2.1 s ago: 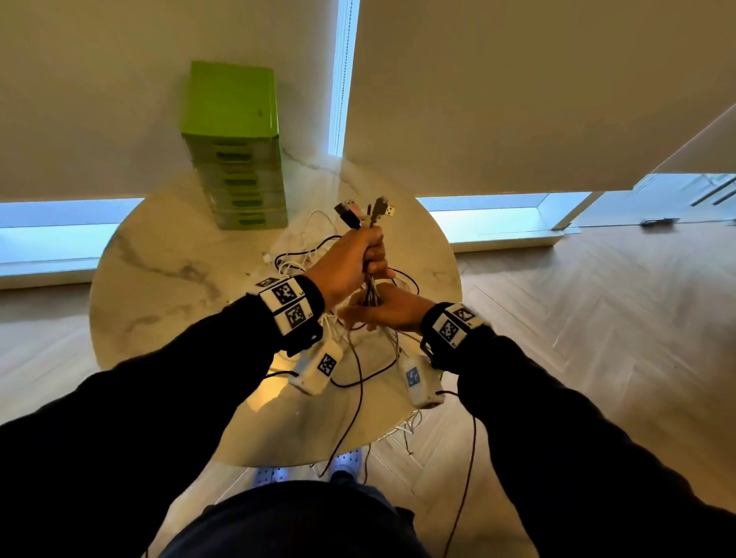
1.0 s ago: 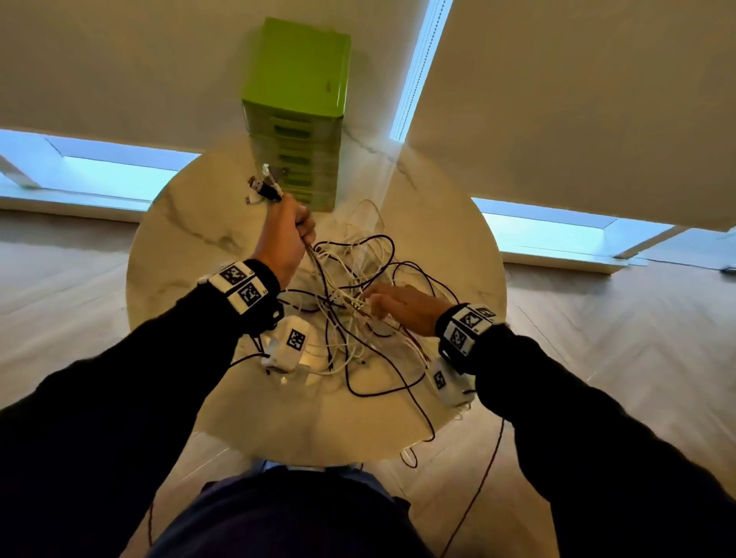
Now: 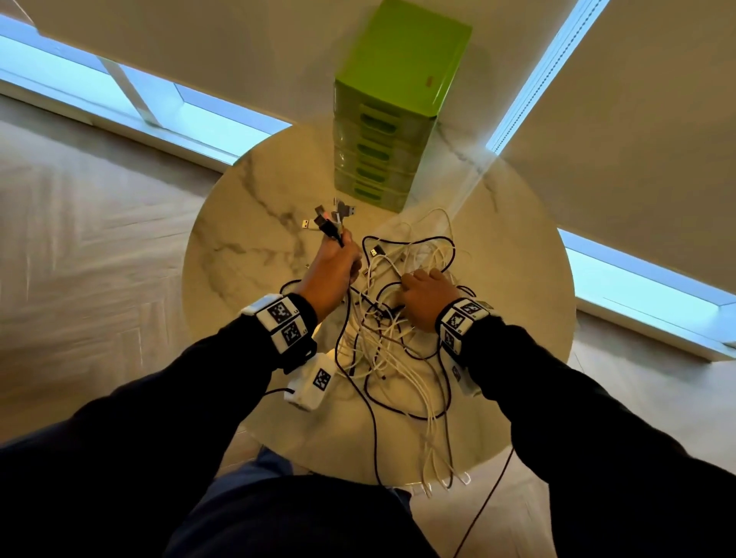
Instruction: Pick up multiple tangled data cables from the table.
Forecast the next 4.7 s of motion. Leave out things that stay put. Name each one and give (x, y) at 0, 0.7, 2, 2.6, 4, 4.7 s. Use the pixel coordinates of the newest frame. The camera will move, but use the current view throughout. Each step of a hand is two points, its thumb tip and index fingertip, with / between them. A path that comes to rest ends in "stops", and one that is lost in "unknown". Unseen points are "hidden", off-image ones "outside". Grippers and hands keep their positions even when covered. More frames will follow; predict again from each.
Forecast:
bunch of black and white data cables: (354, 308) (367, 319) (367, 326) (360, 306) (366, 303) (352, 291)
left hand: (353, 248)/(350, 247) (387, 261)/(383, 268) (376, 235)/(388, 246) (370, 208)/(373, 226) (381, 212)/(406, 232) (361, 188)/(382, 214)
right hand: (402, 308)/(400, 297) (400, 274)/(404, 273) (381, 283)/(385, 295) (435, 279)/(439, 297) (389, 248)/(383, 256) (453, 248)/(455, 274)

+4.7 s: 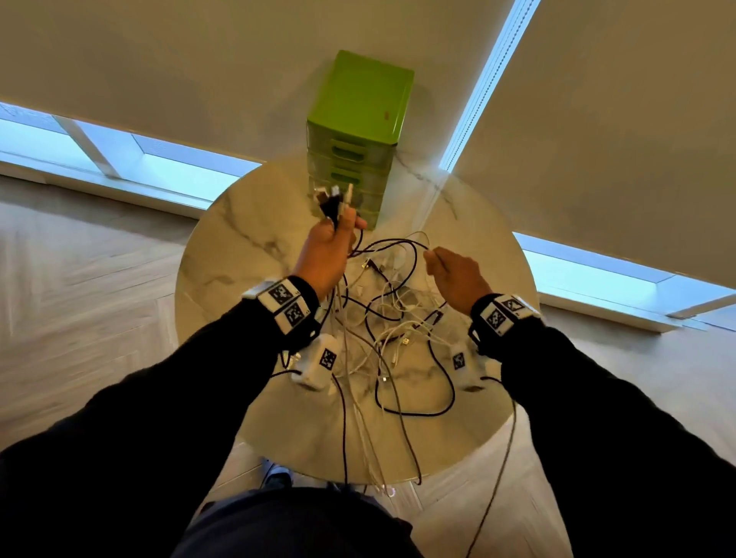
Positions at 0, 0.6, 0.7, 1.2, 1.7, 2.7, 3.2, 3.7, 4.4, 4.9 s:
bunch of black and white data cables: (345, 299) (338, 291) (330, 289) (336, 301) (428, 332) (424, 329) (426, 337) (422, 338) (432, 300) (383, 315)
left hand: (344, 206)/(364, 226) (340, 196)/(348, 219) (325, 190)/(334, 211) (341, 205)/(343, 217) (483, 254)/(478, 273) (463, 260)/(459, 285) (463, 266)/(460, 290) (458, 263)/(453, 288) (414, 240)/(408, 257) (399, 202)/(396, 209)
right hand: (427, 250)/(432, 274) (403, 286)/(408, 303) (424, 289)/(423, 306) (406, 279)/(406, 264) (484, 346)/(477, 362) (519, 369)/(513, 390) (426, 339)/(421, 350) (450, 389)/(468, 326) (432, 313)/(449, 338) (382, 411)/(395, 392)

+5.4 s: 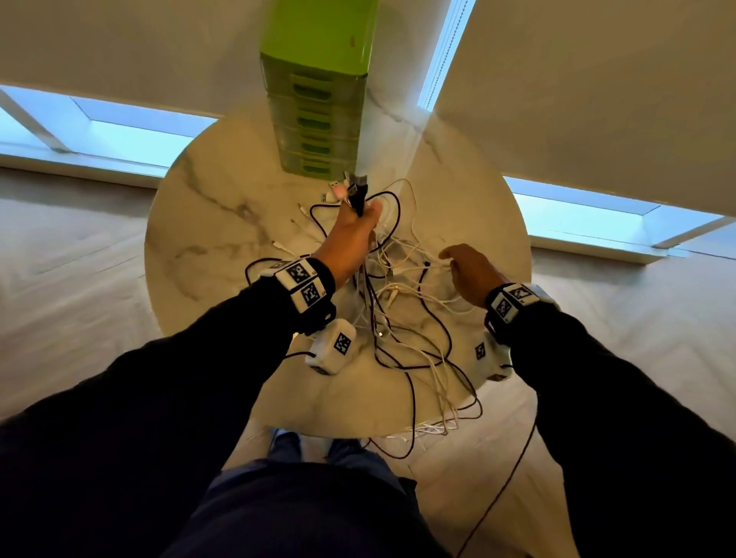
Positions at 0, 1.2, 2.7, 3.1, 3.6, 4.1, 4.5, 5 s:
bunch of black and white data cables: (370, 293) (373, 297) (341, 261) (358, 269) (340, 239) (344, 264) (336, 257) (315, 261)
left hand: (379, 201)/(375, 210) (380, 248)/(376, 225) (311, 127)/(324, 155) (350, 169)/(365, 204) (282, 120)/(303, 142) (356, 158)/(374, 199) (317, 159)/(321, 173) (316, 145)/(318, 165)
right hand: (456, 266)/(443, 261) (429, 256)/(438, 267) (417, 247)/(424, 268) (365, 207)/(367, 230) (391, 260)/(399, 283) (359, 182)/(353, 219) (359, 242)/(373, 274) (401, 204)/(418, 233)

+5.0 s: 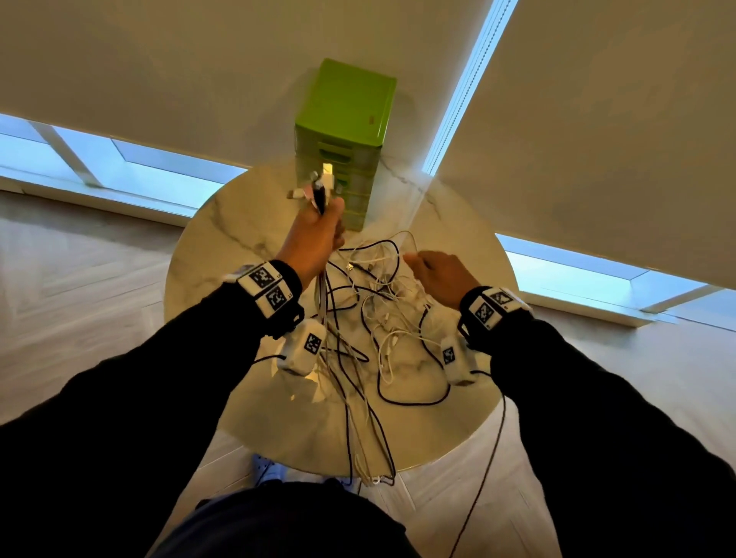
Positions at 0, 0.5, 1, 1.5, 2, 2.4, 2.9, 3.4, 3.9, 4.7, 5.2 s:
bunch of black and white data cables: (328, 297) (348, 303) (358, 300) (371, 314) (440, 333) (445, 358) (446, 359) (431, 341) (429, 331) (460, 353) (479, 331)
left hand: (339, 200)/(340, 215) (373, 226)/(367, 240) (375, 208)/(377, 221) (401, 234)/(399, 247) (503, 266)/(498, 280) (516, 288)/(516, 303) (498, 296)/(498, 318) (466, 267)/(459, 289) (464, 261)/(467, 287) (508, 288)/(503, 309) (481, 268)/(468, 291)
right hand: (406, 253)/(420, 279) (374, 251)/(375, 277) (436, 289)/(431, 297) (415, 305)/(412, 285) (509, 292)/(531, 290) (559, 369)/(556, 355) (455, 358)/(466, 337) (493, 410)/(518, 363) (477, 330)/(467, 342) (453, 377)/(471, 319) (470, 339)/(486, 373)

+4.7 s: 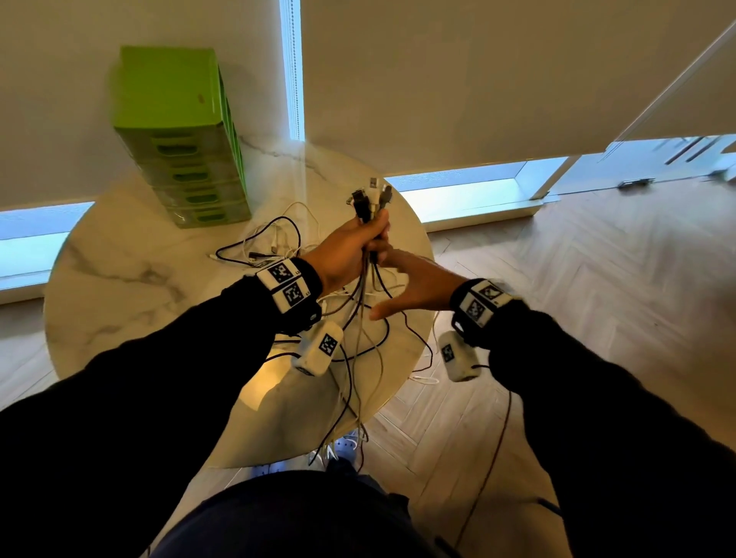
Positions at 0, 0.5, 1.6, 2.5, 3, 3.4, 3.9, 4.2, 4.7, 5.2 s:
bunch of black and white data cables: (366, 288) (376, 262) (269, 294) (273, 300) (270, 310) (275, 292) (264, 287) (269, 293) (237, 277) (251, 305)
left hand: (383, 213)/(385, 233) (349, 203)/(345, 228) (229, 225)/(230, 238) (242, 239)/(247, 252) (239, 250)/(246, 263) (264, 228)/(258, 238) (245, 212)/(241, 236) (241, 223)/(256, 241) (157, 191)/(168, 212) (222, 227)/(244, 243)
right hand: (369, 311)/(372, 256) (376, 273)/(401, 297) (327, 287)/(328, 289) (300, 283)/(295, 290) (303, 284)/(293, 286) (266, 238)/(268, 250) (279, 236)/(282, 250) (265, 246)/(265, 259) (308, 281)/(318, 293) (245, 247)/(247, 252)

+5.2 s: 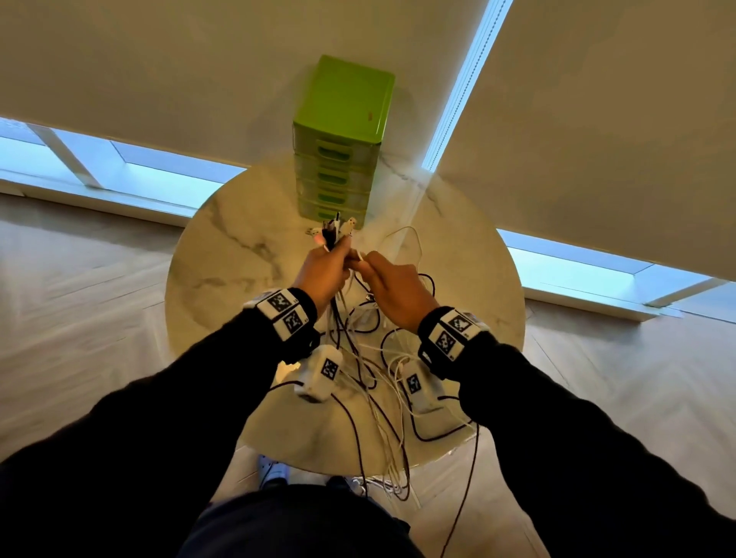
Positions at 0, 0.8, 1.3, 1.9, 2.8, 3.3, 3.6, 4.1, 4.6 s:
bunch of black and white data cables: (343, 316) (334, 304) (343, 296) (304, 298) (305, 301) (332, 306) (387, 312) (461, 358) (478, 387)
left hand: (347, 237)/(360, 258) (348, 220)/(344, 238) (347, 217)/(352, 240) (303, 203)/(309, 225) (316, 211)/(322, 224) (354, 225)/(354, 237) (430, 230)/(432, 245) (533, 299)/(530, 317) (552, 324)/(541, 345)
right hand: (360, 263)/(359, 267) (394, 264)/(401, 284) (355, 258)/(361, 274) (393, 260)/(396, 276) (382, 283)/(381, 293) (377, 271)/(376, 252) (437, 252)/(431, 264) (546, 384)/(536, 380) (519, 373)/(504, 382)

